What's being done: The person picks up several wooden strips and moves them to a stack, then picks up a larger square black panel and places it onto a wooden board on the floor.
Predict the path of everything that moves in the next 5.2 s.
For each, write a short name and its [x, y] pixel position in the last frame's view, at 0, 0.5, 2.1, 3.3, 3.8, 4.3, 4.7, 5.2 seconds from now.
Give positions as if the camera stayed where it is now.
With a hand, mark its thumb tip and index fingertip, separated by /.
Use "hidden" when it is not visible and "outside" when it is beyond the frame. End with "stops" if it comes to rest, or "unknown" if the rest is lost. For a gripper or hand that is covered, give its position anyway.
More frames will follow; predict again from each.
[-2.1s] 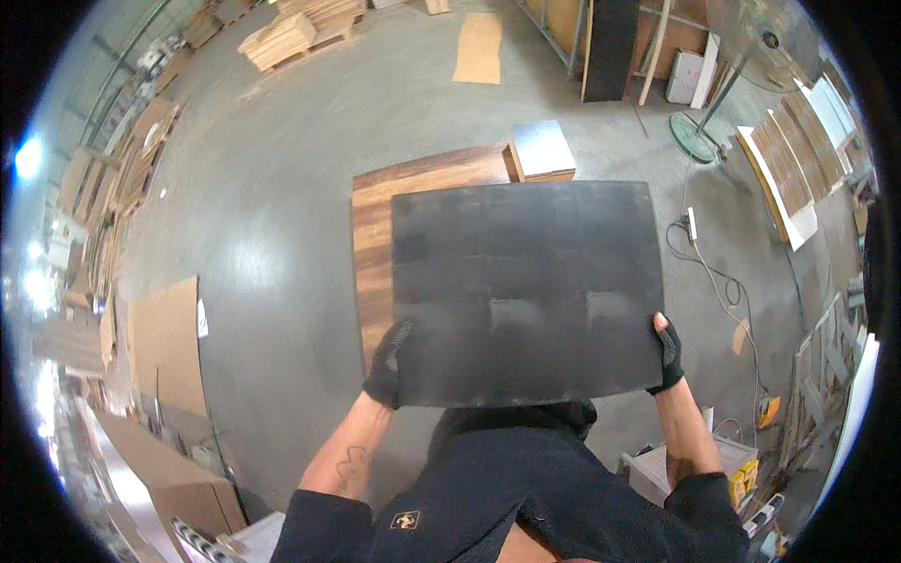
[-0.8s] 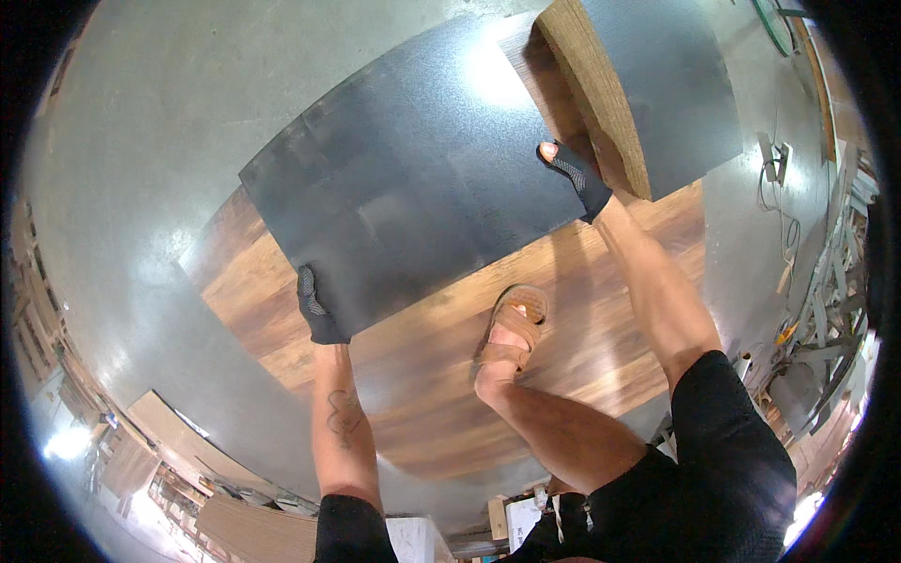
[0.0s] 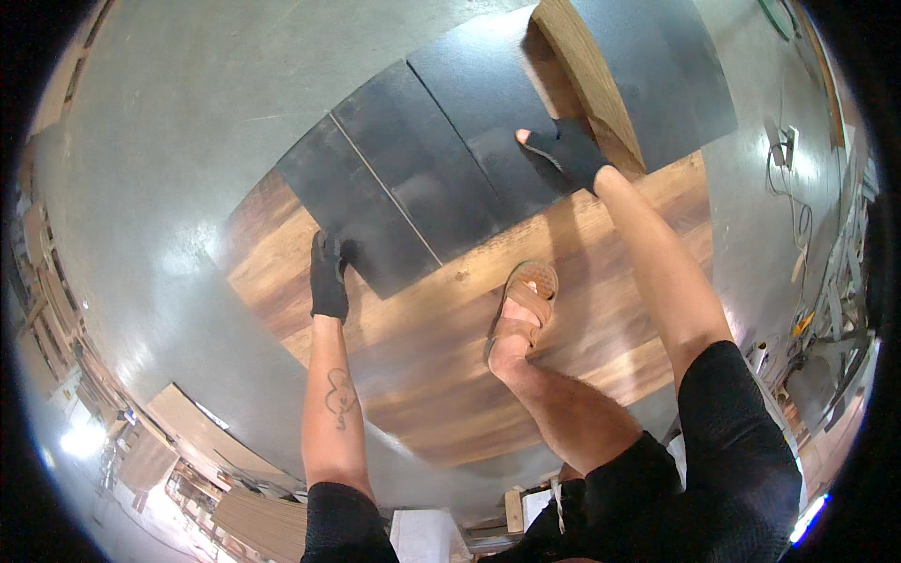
bundle of black laminated boards: [415, 162] [433, 159] [495, 145] stops
left hand: [332, 237]/[330, 225] [314, 218]/[325, 211] [413, 488]/[417, 475] [646, 506]/[642, 501] [693, 541]/[697, 535] [718, 538]/[719, 539] [721, 532]/[724, 529] [721, 525]/[724, 521]
right hand: [522, 131]/[539, 134] [530, 170]/[544, 174] [640, 419]/[651, 398] outside/[690, 553] outside [642, 560]/[637, 558] [679, 558]/[676, 554] [696, 543]/[694, 539]

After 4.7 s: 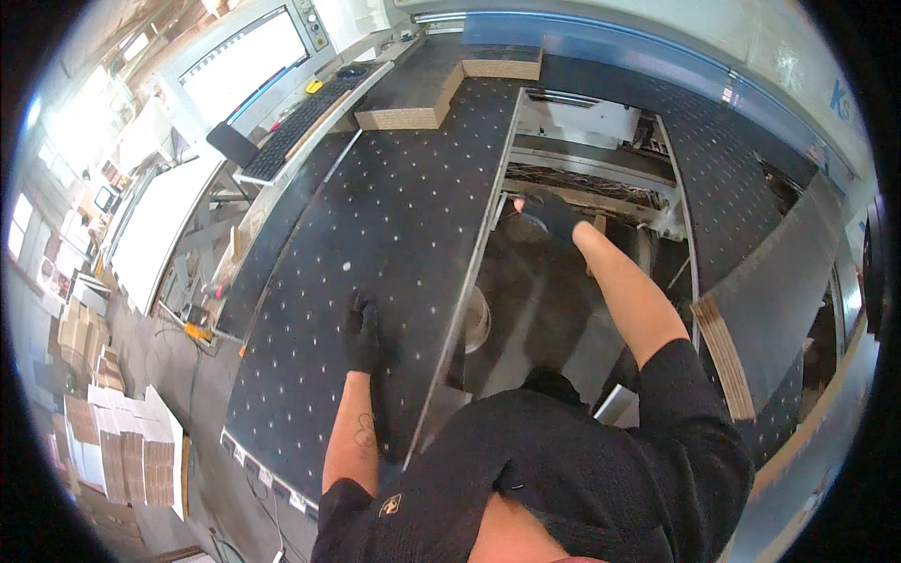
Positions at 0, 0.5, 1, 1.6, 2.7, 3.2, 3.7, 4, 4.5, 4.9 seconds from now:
bundle of scuffed black laminated boards: [408, 87] [408, 87] [411, 107] [408, 114] [344, 299] [302, 289] [304, 292] [300, 285] stops
left hand: [370, 310]/[360, 293] [384, 219]/[375, 211] [404, 201]/[388, 193] [416, 175]/[404, 176] [386, 411]/[369, 403] [302, 380]/[280, 382] [302, 383]/[278, 383] [333, 358]/[289, 348] [336, 329]/[299, 296] [330, 344]/[280, 322]
right hand: [517, 207]/[522, 206] [464, 85]/[469, 88] [442, 80]/[461, 86] [450, 80]/[454, 85] [399, 225]/[393, 217] [362, 233]/[361, 225] [360, 231]/[359, 225] [367, 256]/[345, 224] [350, 281]/[314, 268] [355, 263]/[324, 229]

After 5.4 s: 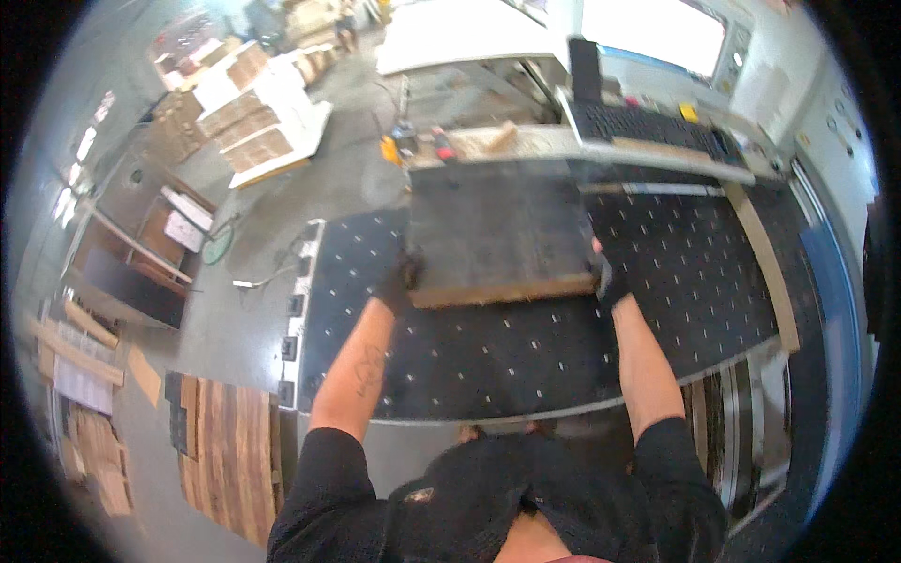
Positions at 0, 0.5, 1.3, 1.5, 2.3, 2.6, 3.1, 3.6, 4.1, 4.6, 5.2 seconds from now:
bundle of scuffed black laminated boards: [500, 228] [505, 276] [505, 379] [504, 378] [456, 382] [450, 385] [448, 385] [454, 381] [452, 401] [446, 401] [273, 404]
left hand: [412, 258]/[420, 247] [425, 320]/[422, 299] [412, 439]/[395, 403] [407, 437]/[393, 403] [367, 434]/[352, 399] [341, 391]/[343, 362] [349, 428]/[360, 412] [362, 422]/[379, 413] [351, 434]/[372, 428] [355, 423]/[377, 418] [236, 443]/[251, 433]
right hand: [593, 242]/[592, 229] [606, 301]/[606, 285] [640, 390]/[617, 376] [637, 405]/[616, 393] [588, 415]/[575, 400] [616, 362]/[583, 350] [599, 408]/[573, 395] [583, 399]/[554, 393] [592, 415]/[556, 407] [574, 411]/[545, 409] [390, 368]/[380, 364]

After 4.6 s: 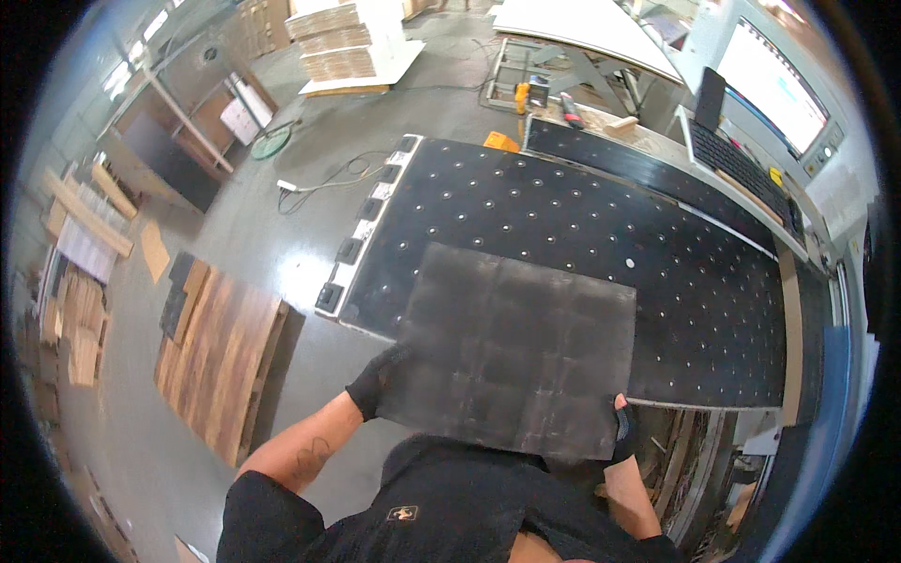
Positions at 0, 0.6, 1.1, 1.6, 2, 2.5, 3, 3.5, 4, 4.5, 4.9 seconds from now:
bundle of scuffed black laminated boards: [514, 349] [318, 303] [179, 304] [132, 352] [117, 373] [141, 372] [163, 368] [164, 367] [163, 368] [164, 367] [165, 361]
left hand: [408, 347]/[428, 349] [256, 337]/[277, 330] [151, 357]/[163, 348] [128, 399]/[135, 392] [113, 413]/[119, 407] [143, 410]/[149, 409] [162, 402]/[165, 400] [161, 394]/[166, 393] [159, 389]/[164, 391] stops
right hand: [626, 396]/[596, 387] [487, 294]/[461, 292] [241, 232]/[240, 244] [145, 289]/[152, 299] [125, 329]/[135, 338] [145, 342]/[154, 349] [170, 342]/[174, 347] [171, 345]/[177, 346] stops

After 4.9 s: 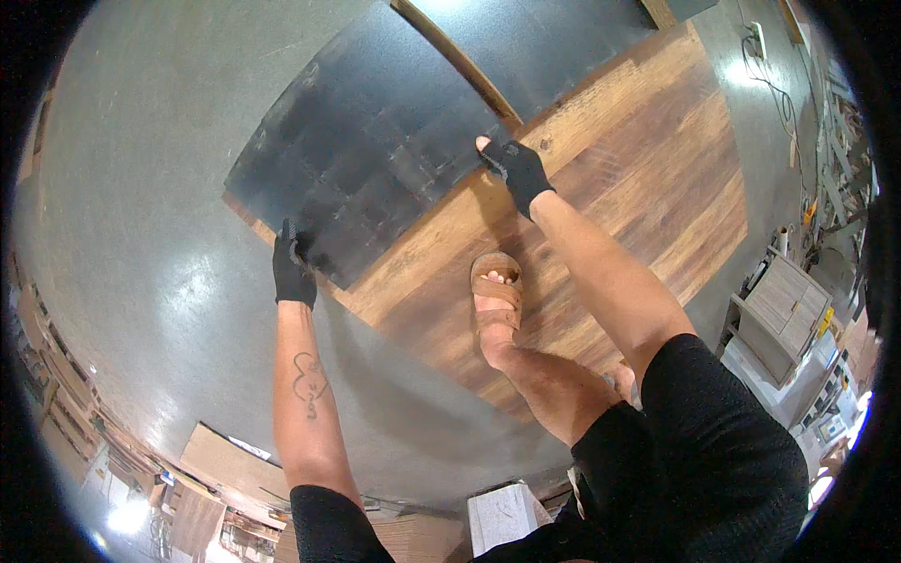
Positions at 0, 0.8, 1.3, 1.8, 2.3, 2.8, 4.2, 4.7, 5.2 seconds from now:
bundle of scuffed black laminated boards: [359, 148] [361, 122] stops
left hand: [281, 227]/[300, 222] [489, 430]/[489, 416] [562, 488]/[563, 475] [652, 463]/[638, 458] [802, 389]/[808, 379] [817, 426]/[814, 422] [782, 426]/[785, 423] [783, 419]/[787, 415] [767, 436]/[774, 431]
right hand: [480, 139]/[478, 144] [634, 283]/[637, 291] [709, 410]/[702, 407] [751, 381]/[746, 386] [774, 401]/[767, 395] [773, 478]/[768, 473] [753, 479]/[749, 476] [740, 475]/[735, 471] [748, 462]/[747, 458]

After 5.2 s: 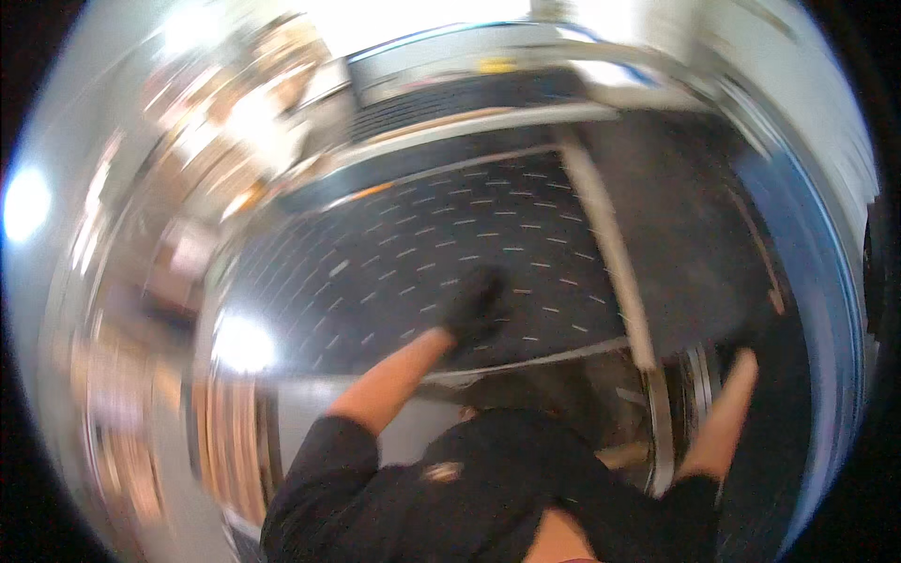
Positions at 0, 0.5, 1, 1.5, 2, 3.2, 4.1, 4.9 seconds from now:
squarish stack of black panels: [690, 267] [690, 267] [690, 267] [690, 267] [690, 267] [635, 306] [638, 309] [423, 321]
left hand: [502, 313]/[498, 278] [518, 306]/[510, 273] [543, 294]/[546, 269] [528, 303]/[530, 273] [528, 302]/[532, 274] [545, 315]/[543, 287] [549, 351]/[555, 335] [333, 360]/[344, 340]
right hand: [749, 288]/[745, 285] [730, 275]/[720, 276] [778, 349]/[766, 343] [772, 333]/[760, 326] [775, 340]/[767, 332] [703, 348]/[705, 358] [741, 355]/[740, 340] [561, 390]/[572, 362]

